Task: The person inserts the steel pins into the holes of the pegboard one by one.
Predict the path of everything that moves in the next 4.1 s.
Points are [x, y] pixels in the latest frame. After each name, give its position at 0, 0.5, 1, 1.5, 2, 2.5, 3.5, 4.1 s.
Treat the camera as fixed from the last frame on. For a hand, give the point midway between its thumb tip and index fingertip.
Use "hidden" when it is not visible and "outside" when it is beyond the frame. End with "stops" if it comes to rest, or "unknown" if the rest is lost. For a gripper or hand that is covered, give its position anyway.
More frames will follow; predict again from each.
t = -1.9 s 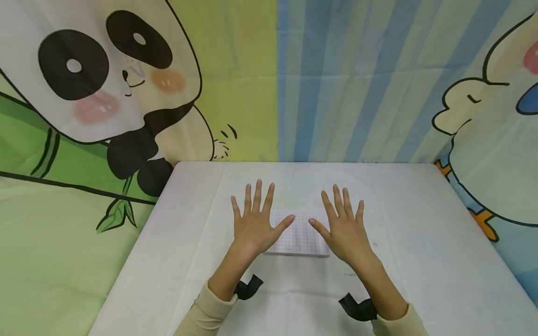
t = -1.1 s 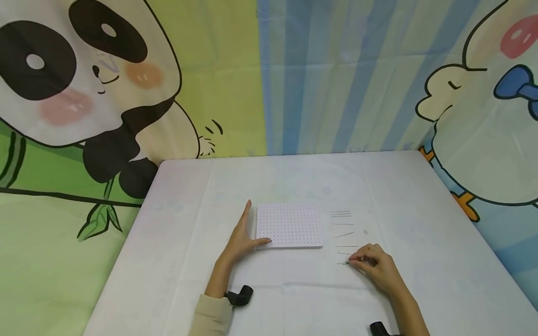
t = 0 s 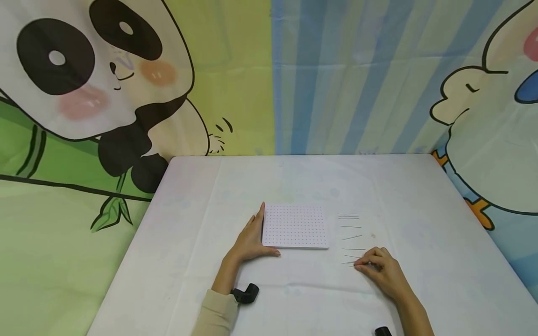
thin steel pin: [350, 262] [350, 263] [348, 240] [292, 207] [281, 206] stops
right hand: [356, 268] [356, 268] [348, 236] [294, 202] [280, 202] [278, 204] [278, 203] [283, 206]

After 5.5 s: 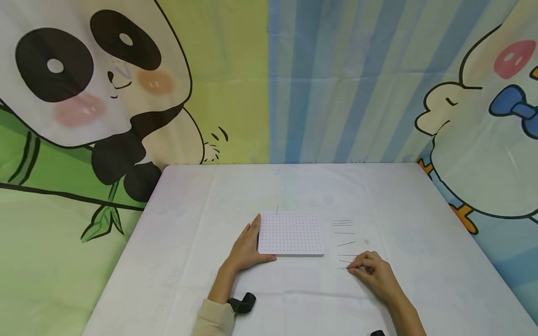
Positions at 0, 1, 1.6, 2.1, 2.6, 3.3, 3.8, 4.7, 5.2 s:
thin steel pin: [346, 269] [345, 268] [322, 241] [279, 215] stops
right hand: [349, 272] [347, 271] [323, 233] [279, 212] [275, 213] [275, 215] [304, 226] [344, 268] [343, 270]

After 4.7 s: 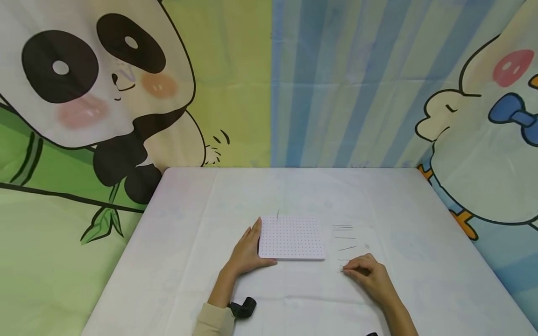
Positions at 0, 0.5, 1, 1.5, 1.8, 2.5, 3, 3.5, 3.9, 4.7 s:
thin steel pin: [345, 272] [344, 272] [343, 273] [336, 259] [324, 248] [287, 223] [278, 221] stops
right hand: [345, 272] [344, 274] [344, 275] [336, 261] [323, 247] [288, 221] [277, 218] [275, 220] [276, 220] [280, 222]

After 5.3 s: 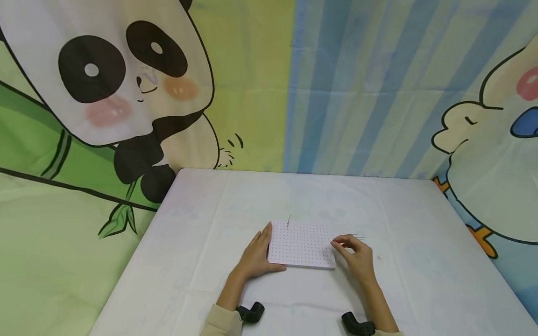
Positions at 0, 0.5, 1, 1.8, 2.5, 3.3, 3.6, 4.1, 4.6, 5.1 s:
thin steel pin: [362, 279] [362, 279] [359, 276] [358, 277] [339, 253] [293, 228] [289, 227] stops
right hand: [332, 244] [360, 269] [358, 279] [359, 279] [338, 258] [293, 225] [288, 226] stops

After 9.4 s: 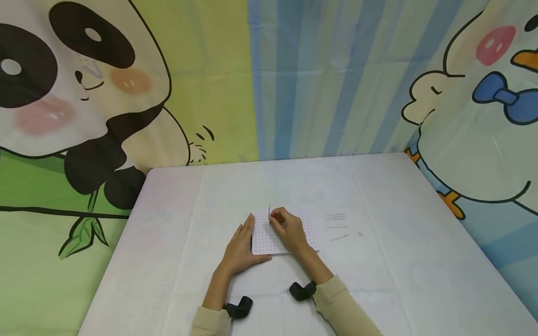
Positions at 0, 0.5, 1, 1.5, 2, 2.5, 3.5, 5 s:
right hand: [268, 218] [267, 221] [267, 221] [267, 223] [269, 226] [303, 228] [337, 240] [336, 228]

